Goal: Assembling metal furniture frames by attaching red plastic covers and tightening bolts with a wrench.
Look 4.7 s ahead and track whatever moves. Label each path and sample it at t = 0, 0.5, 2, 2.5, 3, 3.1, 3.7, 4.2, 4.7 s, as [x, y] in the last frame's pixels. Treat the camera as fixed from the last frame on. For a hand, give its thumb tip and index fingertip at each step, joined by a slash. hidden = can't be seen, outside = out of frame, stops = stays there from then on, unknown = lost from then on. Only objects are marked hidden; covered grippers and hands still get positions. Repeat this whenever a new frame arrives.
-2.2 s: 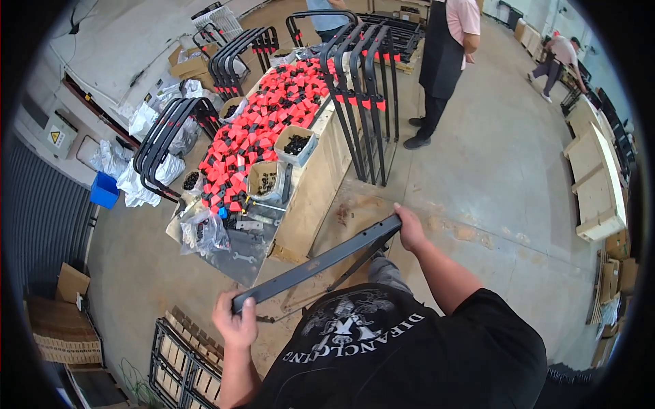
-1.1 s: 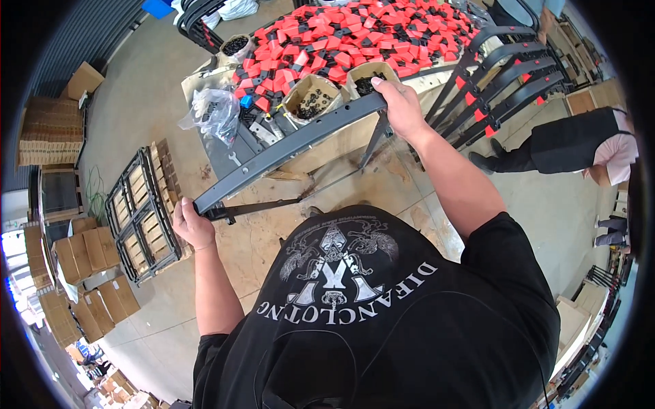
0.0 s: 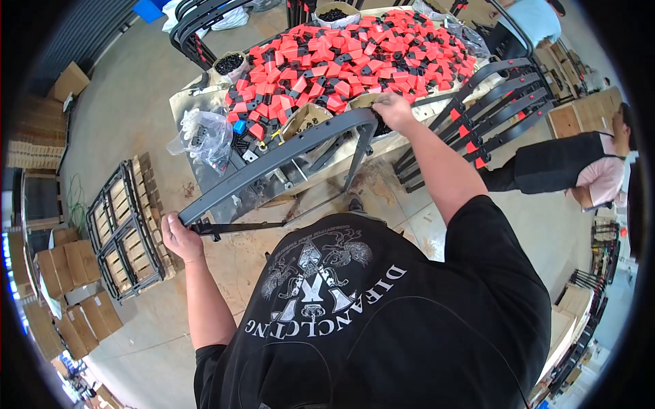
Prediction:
handful of black bolts: hidden hidden hidden hidden hidden [381, 122] [439, 169] [438, 175] [432, 175]
left hand: [170, 217]/[180, 218] [257, 285]/[246, 284] unknown
right hand: [374, 107]/[376, 104] [363, 130]/[355, 124] [383, 119]/[370, 111] [361, 131]/[359, 132] [364, 118]/[361, 119] [376, 110]/[372, 115] [434, 157]/[435, 161] [434, 163]/[435, 166] [427, 164]/[430, 167]

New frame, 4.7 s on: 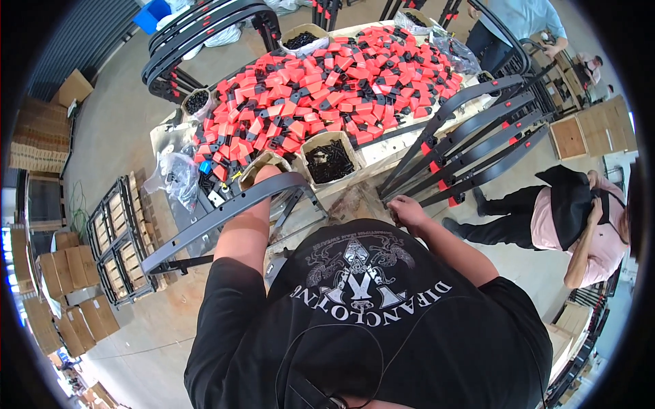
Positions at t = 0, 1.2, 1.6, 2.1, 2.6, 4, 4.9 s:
handful of black bolts: [394, 216] hidden hidden hidden hidden hidden [346, 212]
left hand: [281, 177]/[276, 178] [279, 177]/[283, 173] [284, 179]/[286, 175] [276, 171]/[272, 174] [273, 170]/[269, 174] [278, 176]/[274, 171] [309, 226]/[304, 222]
right hand: [390, 204]/[392, 207] [396, 209]/[398, 212] [396, 213]/[398, 215] [394, 214]/[396, 216] [392, 215]/[394, 217] [391, 212]/[392, 215] [336, 202]/[337, 212]

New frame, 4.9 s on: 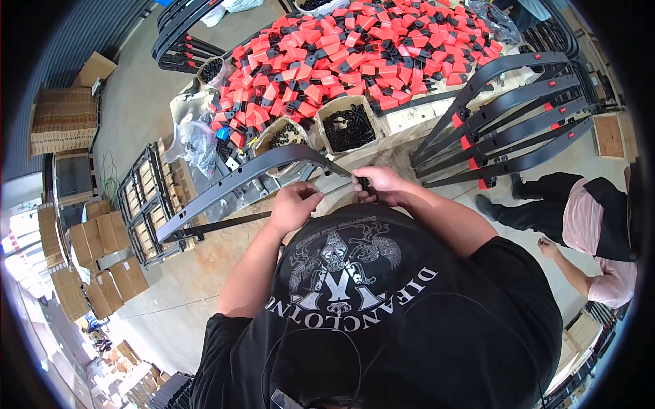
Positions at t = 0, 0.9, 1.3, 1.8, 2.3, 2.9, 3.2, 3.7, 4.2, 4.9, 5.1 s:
handful of black bolts: [364, 184] [391, 191] [380, 177] [382, 182] [394, 228] [377, 211] [362, 184] [356, 176] [347, 173] stops
red and black plastic cover: hidden hidden hidden hidden hidden [232, 193] [282, 207] [333, 192] [333, 183] [333, 184] [329, 179]
left hand: [323, 198]/[319, 192] [319, 177]/[309, 167] [306, 196]/[304, 191] [246, 154]/[244, 155] [248, 130]/[244, 140] [231, 189]/[234, 178] [289, 208]/[290, 199] [339, 189]/[338, 185] [336, 182]/[337, 172] [335, 184]/[338, 180] [329, 185]/[328, 183]
right hand: [354, 173]/[354, 183] [383, 180]/[383, 185] [377, 164]/[367, 163] [375, 175]/[364, 168] [391, 213]/[389, 209] [369, 196]/[365, 192] [354, 173]/[353, 177] [347, 165]/[343, 169] [336, 162]/[333, 167] [330, 165]/[337, 179] [333, 156]/[336, 178]

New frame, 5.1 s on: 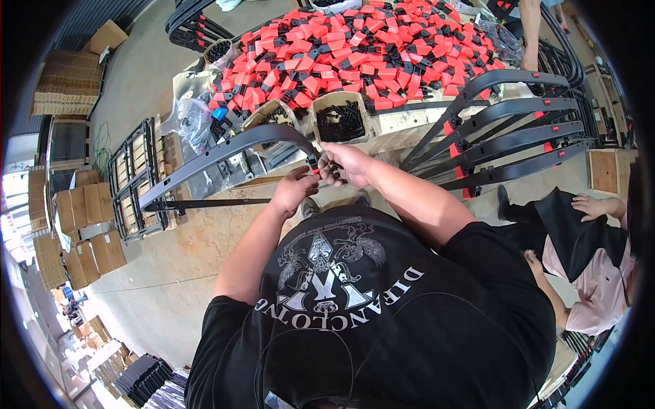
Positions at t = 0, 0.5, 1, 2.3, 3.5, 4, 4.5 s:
handful of black bolts: [335, 169] [329, 178] [333, 184] hidden hidden hidden hidden
left hand: [315, 174]/[314, 173] [325, 189]/[323, 176] [318, 184]/[312, 178] [305, 155]/[305, 169] [301, 157]/[309, 166] [302, 156]/[306, 165] [284, 128]/[282, 125]
right hand: [322, 146]/[322, 168] [326, 147]/[307, 174] [320, 171]/[318, 179] [320, 162]/[327, 158] [318, 162]/[325, 158] [317, 163]/[322, 158] [338, 166]/[346, 168]

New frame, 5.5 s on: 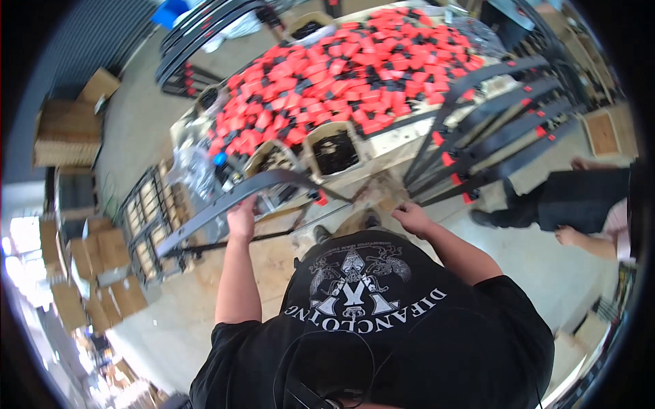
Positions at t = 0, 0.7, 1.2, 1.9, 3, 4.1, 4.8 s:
handful of black bolts: hidden hidden [214, 284] [219, 284] hidden hidden [207, 272]
red and black plastic cover: [235, 208] [241, 255] [213, 272] [215, 271] [214, 256] [212, 259] [199, 263]
left hand: [251, 194]/[248, 190] [239, 266]/[238, 257] [216, 289]/[208, 279] [216, 290]/[213, 282] [196, 255]/[200, 256] [201, 258]/[206, 258] [208, 279]/[205, 274]
right hand: [392, 214]/[393, 215] [231, 249]/[236, 258] [210, 260]/[205, 273] [212, 259]/[210, 269] [212, 267]/[215, 252] [210, 268]/[217, 262] [203, 256]/[205, 263]

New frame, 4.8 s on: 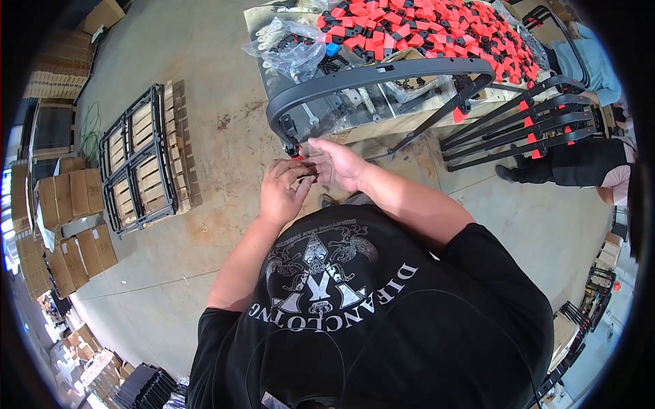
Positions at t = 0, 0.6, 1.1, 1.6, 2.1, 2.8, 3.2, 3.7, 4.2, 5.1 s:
silver ratchet wrench: [366, 100] [366, 100] [366, 100] [366, 100] [366, 100] [366, 100] [365, 96] [362, 120] [344, 164] [393, 166]
yellow and black hex key tool: hidden hidden hidden hidden hidden hidden hidden hidden [297, 154] [275, 158]
left hand: [310, 180]/[307, 171] [290, 157]/[284, 159] [289, 152]/[284, 161] [288, 152]/[285, 161] [288, 153]/[283, 161] [286, 153]/[281, 160] [285, 154]/[280, 161] [286, 156]/[281, 161] [293, 163]/[293, 150] [264, 154]/[264, 155]
right hand: [311, 144]/[303, 157] [305, 151]/[304, 149] [301, 147]/[301, 143] [298, 138]/[300, 151] [297, 141]/[298, 149] [324, 118]/[335, 121] [371, 107]/[378, 98] [364, 128]/[364, 129] [356, 184]/[358, 174] [383, 176]/[386, 171]

